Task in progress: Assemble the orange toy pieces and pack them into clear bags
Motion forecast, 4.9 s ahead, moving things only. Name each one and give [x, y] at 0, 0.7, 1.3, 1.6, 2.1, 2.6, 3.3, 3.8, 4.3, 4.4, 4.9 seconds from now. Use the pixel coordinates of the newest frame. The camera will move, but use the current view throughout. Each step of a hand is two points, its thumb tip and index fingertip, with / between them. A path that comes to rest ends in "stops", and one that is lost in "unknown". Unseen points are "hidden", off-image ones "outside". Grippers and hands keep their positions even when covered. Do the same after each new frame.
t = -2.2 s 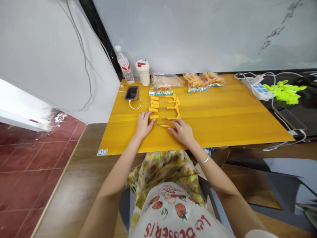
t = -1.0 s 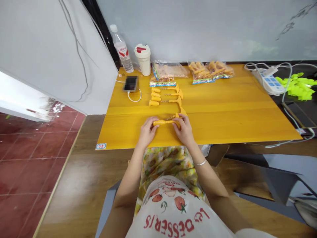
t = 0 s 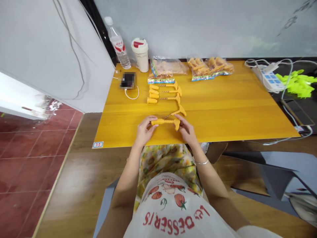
orange T-handle corkscrew: [178, 111] [178, 111] [178, 111] [178, 111] [178, 111] [179, 112] [173, 111] [173, 110] [177, 106] [177, 106] [173, 105]
orange plastic sleeve: [152, 100] [152, 100] [152, 100] [152, 100] [152, 100] [152, 100] [153, 105] [153, 105] [154, 104] [155, 105] [157, 105]
left hand: [157, 125]/[157, 121] [158, 125]/[157, 121] [158, 126]/[157, 122] [156, 127]/[156, 123] [157, 129]/[156, 121] [150, 109]/[149, 103] [151, 108]/[152, 104] [150, 108]/[152, 103] [152, 107]/[153, 103] [154, 107]/[155, 103] [155, 108]/[156, 103]
right hand: [178, 123]/[174, 116] [178, 121]/[174, 114] [178, 119]/[175, 133] [180, 119]/[177, 121] [179, 128]/[170, 124] [187, 116]/[178, 111] [178, 115]/[171, 114] [177, 115]/[172, 113] [180, 110]/[177, 107] [179, 110]/[177, 107] [173, 106]/[172, 97]

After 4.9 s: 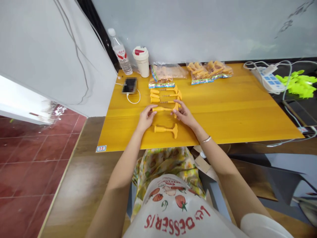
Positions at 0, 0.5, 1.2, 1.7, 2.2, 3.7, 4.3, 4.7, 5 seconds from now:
orange T-handle corkscrew: [173, 109] [175, 108] [174, 107] [177, 115] [173, 120] stops
orange plastic sleeve: [158, 109] [159, 109] [159, 109] [164, 114] [161, 118] stops
orange plastic sleeve: [155, 100] [155, 100] [155, 100] [155, 100] [155, 100] [155, 99] [161, 102] [159, 101] [162, 103]
left hand: [156, 112]/[157, 107] [158, 112]/[158, 108] [159, 113]/[158, 109] [163, 117]/[163, 113] [159, 115]/[159, 114] [155, 103]/[154, 98] [161, 105]/[160, 101] [161, 104]/[158, 100] [164, 106]/[161, 102]
right hand: [174, 110]/[173, 101] [177, 111]/[173, 105] [174, 113]/[174, 103] [178, 105]/[183, 118] [176, 111]/[174, 110] [178, 101]/[178, 99] [175, 102]/[175, 100] [170, 107]/[171, 98] [175, 102]/[174, 97]

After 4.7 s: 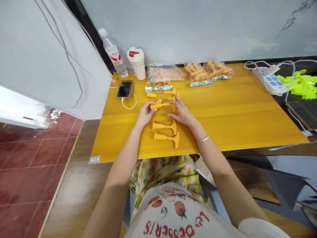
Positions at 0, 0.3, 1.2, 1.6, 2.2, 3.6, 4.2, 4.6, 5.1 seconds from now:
orange T-handle corkscrew: [170, 104] [173, 105] [173, 106] [173, 105] [173, 107] [171, 115] stops
orange plastic sleeve: [156, 106] [159, 109] [158, 109] [157, 107] [158, 108] [160, 117] stops
left hand: [158, 109]/[155, 105] [161, 112]/[158, 107] [159, 112]/[157, 106] [159, 110]/[156, 106] [159, 111]/[156, 106] [159, 105]/[152, 102] [153, 106]/[150, 101] [154, 106]/[152, 101] [157, 107]/[155, 103]
right hand: [168, 113]/[168, 103] [173, 107]/[172, 102] [173, 105]/[173, 110] [178, 100]/[175, 96] [174, 102]/[172, 113] [178, 100]/[180, 101] [178, 102]/[179, 99] [177, 101]/[177, 98] [170, 108]/[168, 100]

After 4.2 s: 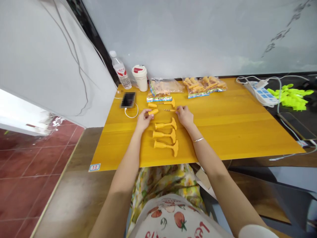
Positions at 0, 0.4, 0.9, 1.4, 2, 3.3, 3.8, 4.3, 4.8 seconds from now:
orange T-handle corkscrew: [175, 110] [173, 109] [169, 111] [172, 114] [172, 109] [170, 115] stops
orange T-handle corkscrew: [170, 102] [170, 102] [170, 102] [170, 102] [170, 102] [171, 102] [173, 102] [168, 106] [171, 110]
orange plastic sleeve: [153, 112] [154, 111] [157, 113] [159, 114] [159, 113] [159, 114] [161, 116] stops
orange plastic sleeve: [153, 105] [153, 105] [153, 105] [153, 105] [153, 105] [153, 105] [153, 106] [154, 107] [157, 109]
left hand: [153, 115]/[151, 111] [155, 115]/[153, 111] [157, 117]/[155, 112] [160, 117]/[158, 113] [159, 115]/[157, 112] [157, 116]/[157, 111] [152, 109]/[154, 104] [155, 109]/[156, 104] [159, 111]/[159, 106]
right hand: [177, 112]/[178, 109] [176, 111]/[176, 108] [169, 118]/[168, 110] [175, 107]/[174, 119] [174, 111]/[173, 103] [177, 104]/[177, 101] [174, 104]/[174, 101] [167, 112]/[167, 105] [175, 102]/[169, 115]

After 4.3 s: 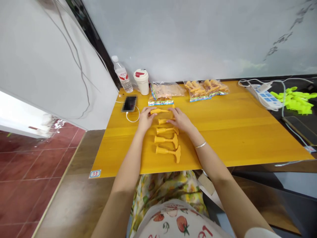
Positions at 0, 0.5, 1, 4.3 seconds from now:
left hand: [157, 114]/[157, 109] [160, 116]/[160, 111] [159, 115]/[158, 110] [114, 185]/[125, 174]
right hand: [169, 117]/[169, 110] [177, 107]/[171, 120] [170, 117]/[170, 108] [205, 162]/[201, 159]

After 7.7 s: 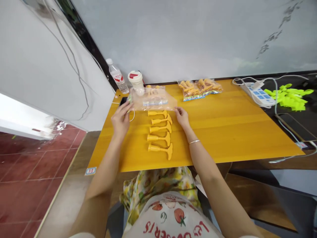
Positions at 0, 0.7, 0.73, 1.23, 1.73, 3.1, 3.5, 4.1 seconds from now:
orange T-handle corkscrew: [166, 151] [166, 151] [166, 151] [165, 151] [159, 156] [136, 149] [135, 154] [133, 161]
orange plastic sleeve: [154, 148] [154, 148] [154, 148] [153, 148] [147, 151] [124, 146] [122, 152] [120, 163]
clear plastic bag with colorful header: [153, 101] [116, 141] [115, 142] [103, 155] [103, 157] [113, 160] [108, 177] [124, 161]
left hand: [129, 112]/[133, 106] [132, 146]/[132, 137] [131, 146]/[132, 138] [141, 149]/[136, 144] [129, 156]/[131, 156] [146, 170]/[148, 171] [145, 166]/[148, 166] [134, 138]/[134, 139]
right hand: [176, 109]/[174, 108] [160, 143]/[157, 139] [160, 146]/[158, 141] [162, 164]/[161, 151] [157, 170]/[157, 165] [138, 158]/[132, 154] unknown

